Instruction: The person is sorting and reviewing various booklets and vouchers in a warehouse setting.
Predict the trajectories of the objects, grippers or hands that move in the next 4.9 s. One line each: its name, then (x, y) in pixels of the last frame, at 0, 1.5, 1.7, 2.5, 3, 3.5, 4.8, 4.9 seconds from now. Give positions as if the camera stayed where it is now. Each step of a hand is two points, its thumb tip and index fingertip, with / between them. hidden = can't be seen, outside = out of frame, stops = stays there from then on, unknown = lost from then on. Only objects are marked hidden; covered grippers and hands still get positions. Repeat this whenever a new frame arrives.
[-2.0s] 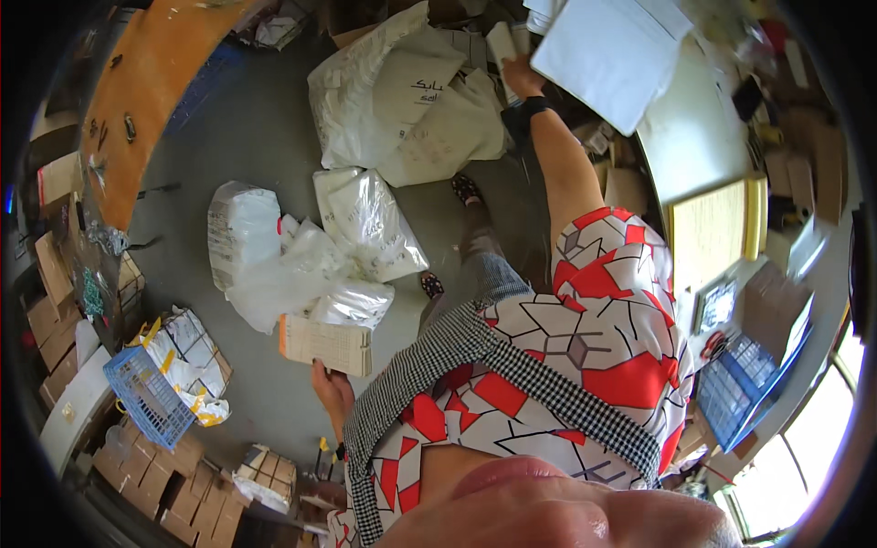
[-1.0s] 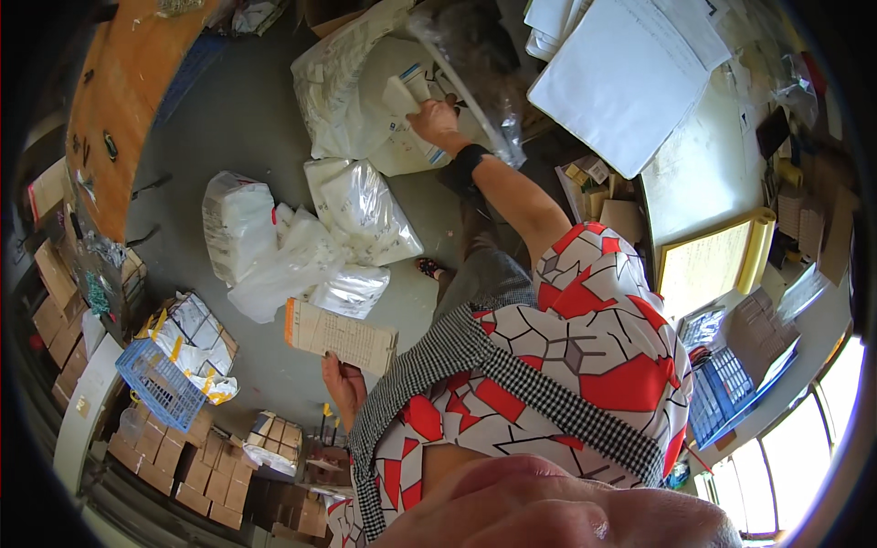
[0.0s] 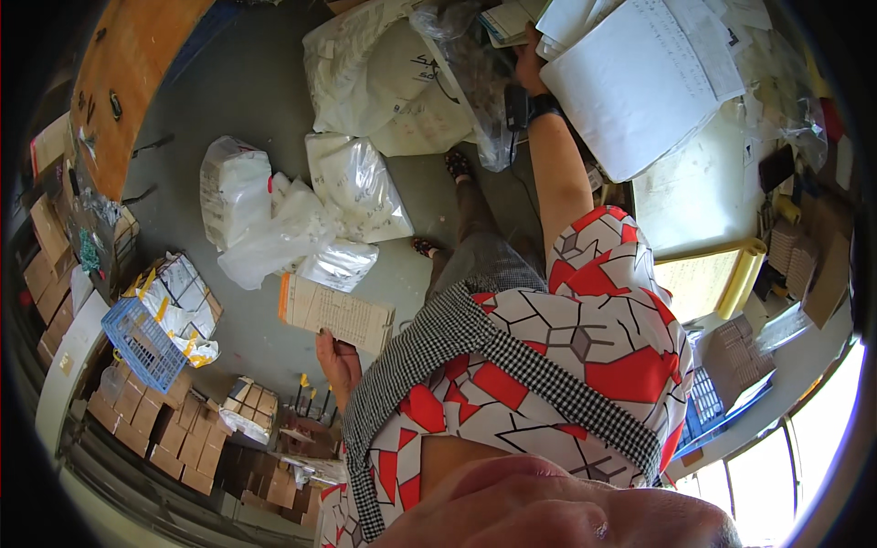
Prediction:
thick stack of time cards: (336, 314) (438, 37) (436, 31) (475, 9) (605, 399) (570, 411) (560, 266) (558, 272)
left hand: (324, 332)/(326, 316) (389, 33)/(415, 7) (346, 21)/(450, 23) (435, 15)/(507, 42) (610, 402)/(589, 393) (569, 419)/(555, 406) (532, 290)/(534, 257) (524, 294)/(554, 240)
right hand: (520, 32)/(524, 18) (474, 36)/(453, 18) (475, 33)/(456, 21) (527, 10)/outside (599, 414)/(596, 413) (572, 421)/(573, 422) (543, 325)/(561, 303) (566, 311)/(602, 263)

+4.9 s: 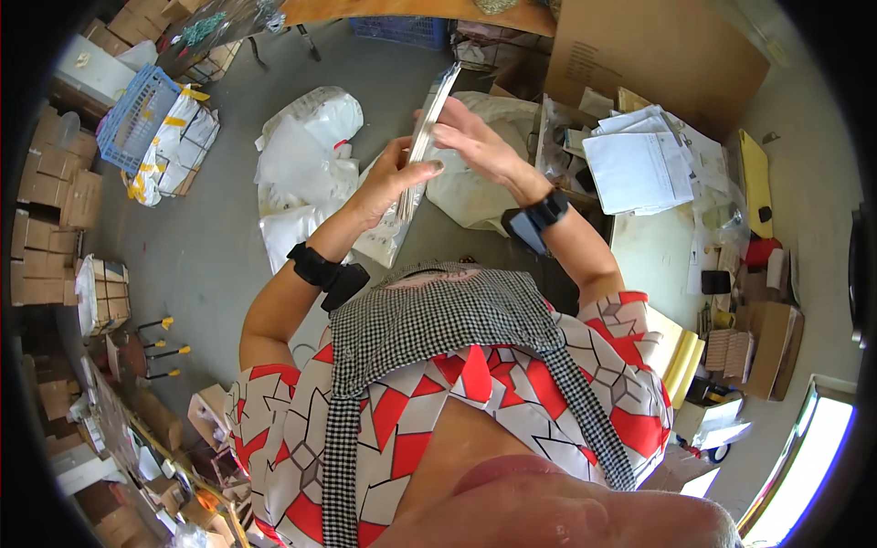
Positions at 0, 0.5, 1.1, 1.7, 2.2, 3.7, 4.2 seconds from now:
thick stack of time cards: (426, 140) (396, 121) (407, 89) (389, 88) (382, 97) (344, 127) (331, 153)
left hand: (433, 166)/(421, 145) (393, 132)/(393, 124) (397, 103)/(390, 98) (410, 107)/(380, 93) (411, 122)/(371, 103) (320, 135)/(372, 118) (316, 163)/(340, 146)
right hand: (439, 130)/(428, 105) (402, 94)/(380, 93) (438, 56)/(392, 64) (390, 80)/(364, 66) (388, 88)/(352, 75) (351, 106)/(336, 94) (338, 114)/(325, 106)

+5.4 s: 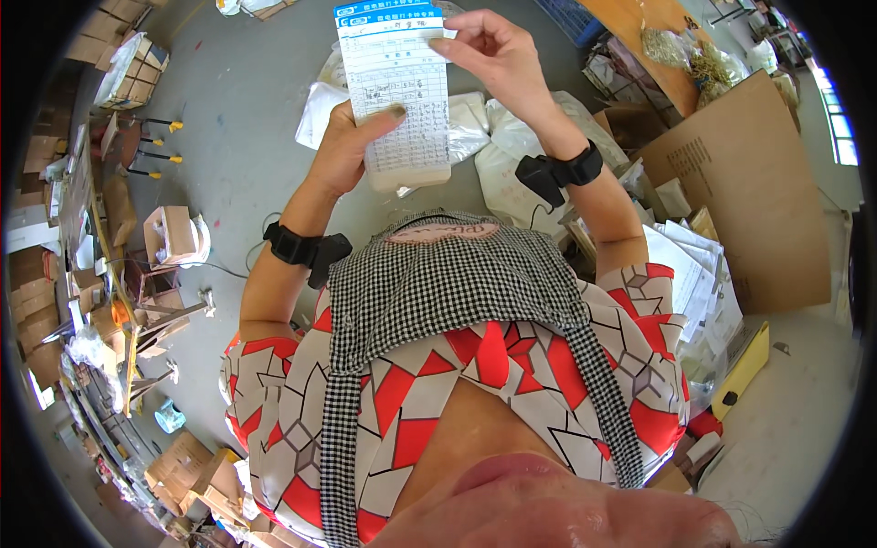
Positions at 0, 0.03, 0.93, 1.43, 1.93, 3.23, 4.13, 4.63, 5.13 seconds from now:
thick stack of time cards: (397, 101) (398, 102) (369, 102) (380, 88) (370, 93) (411, 105) (353, 133) (378, 112) (364, 124)
blue-topped time card with few entries: (397, 96) (398, 96) (443, 79) (551, 75) (478, 89) hidden hidden hidden hidden
blue-topped time card with dense entries: hidden hidden (366, 100) (378, 85) (364, 90) (411, 110) (426, 89) (543, 81) (488, 100)
left hand: (397, 112)/(409, 95) (399, 114)/(411, 96) (368, 99)/(387, 90) (364, 92)/(382, 82) (340, 82)/(375, 74) unknown
right hand: (449, 45)/(449, 30) (442, 46)/(447, 28) (475, 36)/(461, 32) (531, 37)/(505, 51) (489, 29)/(468, 47) (446, 49)/(465, 26) (462, 36)/(447, 39) (506, 46)/(491, 56) (475, 54)/(458, 56)

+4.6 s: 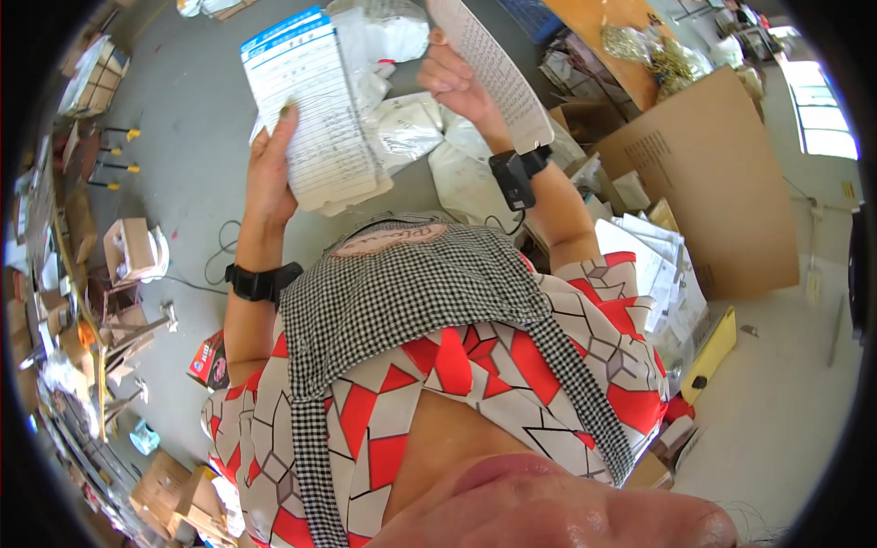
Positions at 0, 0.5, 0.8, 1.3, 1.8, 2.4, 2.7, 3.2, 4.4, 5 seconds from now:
thick stack of time cards: (317, 112) (301, 126) (323, 130) (309, 114) (292, 108) (259, 103) (252, 106) (252, 96) (272, 78) (476, 288)
blue-topped time card with few entries: hidden hidden hidden hidden hidden hidden hidden hidden (406, 6) (596, 267)
blue-topped time card with dense entries: (496, 68) (436, 93) (387, 121) (345, 96) (329, 82) (322, 61) (308, 62) (306, 50) (351, 5) (560, 244)
left hand: (289, 110)/(313, 103) (269, 111)/(304, 97) (283, 103)/(316, 95) (261, 100)/(305, 76) (241, 100)/(287, 69) (220, 106)/(264, 79) (210, 109)/(256, 78) (207, 100)/(250, 66) (237, 78)/(289, 47) (448, 298)/(479, 278)
right hand: (455, 34)/(439, 44) (422, 43)/(403, 47) (390, 44)/(393, 70) (363, 122)/(343, 99) (344, 134)/(324, 113) (351, 117)/(334, 112) (342, 117)/(325, 110) (347, 80)/(331, 72) outside (616, 273)/(606, 272)

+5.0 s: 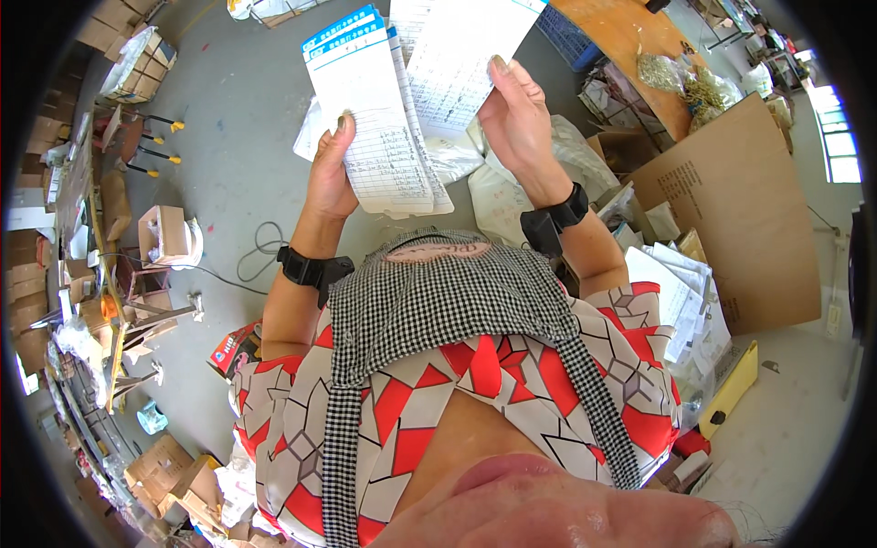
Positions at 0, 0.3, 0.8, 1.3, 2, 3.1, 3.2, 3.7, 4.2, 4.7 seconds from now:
thick stack of time cards: (373, 116) (352, 117) (345, 108) (350, 100) (349, 120) (287, 251) (297, 250) (324, 151) (284, 174) (280, 149)
blue-topped time card with few entries: (466, 58) (471, 66) (461, 49) (428, 68) hidden hidden hidden hidden hidden hidden
blue-topped time card with dense entries: (408, 34) (407, 26) (392, 15) (484, 61) (421, 52) (388, 60) (379, 66) (407, 168) (421, 86) (375, 176)
left hand: (343, 121)/(376, 109) (317, 125)/(352, 106) (321, 117)/(352, 105) (343, 98)/(366, 95) (338, 124)/(346, 113) (274, 266)/(277, 247) (288, 266)/(285, 250) (354, 157)/(350, 147) (264, 192)/(278, 166) (295, 184)/(300, 168)
right hand: (497, 64)/(480, 60) (492, 86)/(475, 68) (481, 82)/(462, 84) (461, 66)/(475, 77) (454, 51)/(451, 37) (355, 61)/(328, 87) (369, 77)/(336, 112) (387, 144)/(369, 136) (376, 102)/(349, 115) (338, 125)/(315, 127)

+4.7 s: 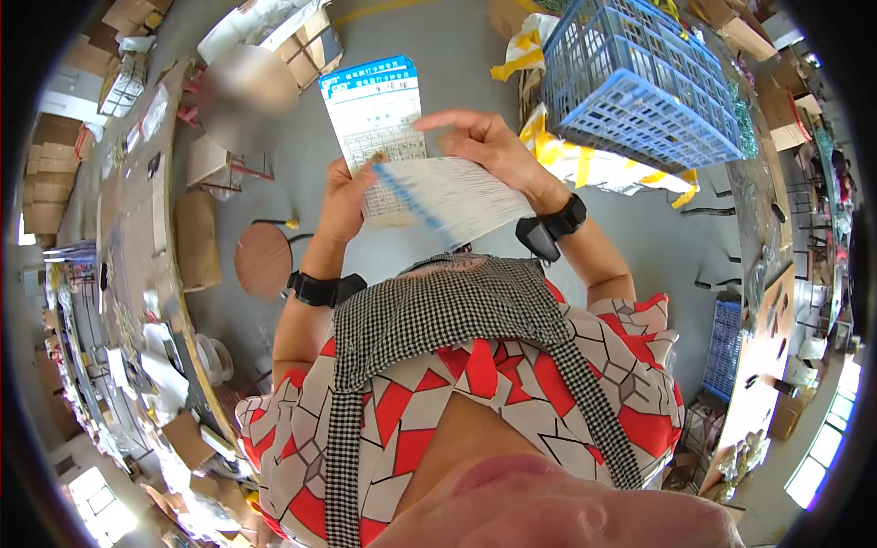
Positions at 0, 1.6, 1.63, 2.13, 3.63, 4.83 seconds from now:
thick stack of time cards: (377, 126) (393, 60) (395, 60) (422, 46) (458, 23) (476, 29)
blue-topped time card with dense entries: (452, 200) (409, 133) (411, 130) (455, 127) (483, 77) (496, 100)
left hand: (375, 166)/(386, 153) (387, 99)/(395, 87) (386, 102)/(394, 88) (409, 98)/(413, 87) (437, 79)/(441, 61) (471, 59)/(479, 62)
right hand: (443, 136)/(420, 126) (429, 84)/(423, 63) (430, 81)/(427, 55) (465, 86)/(477, 59) (493, 47)/(517, 33) (508, 78)/(523, 57)

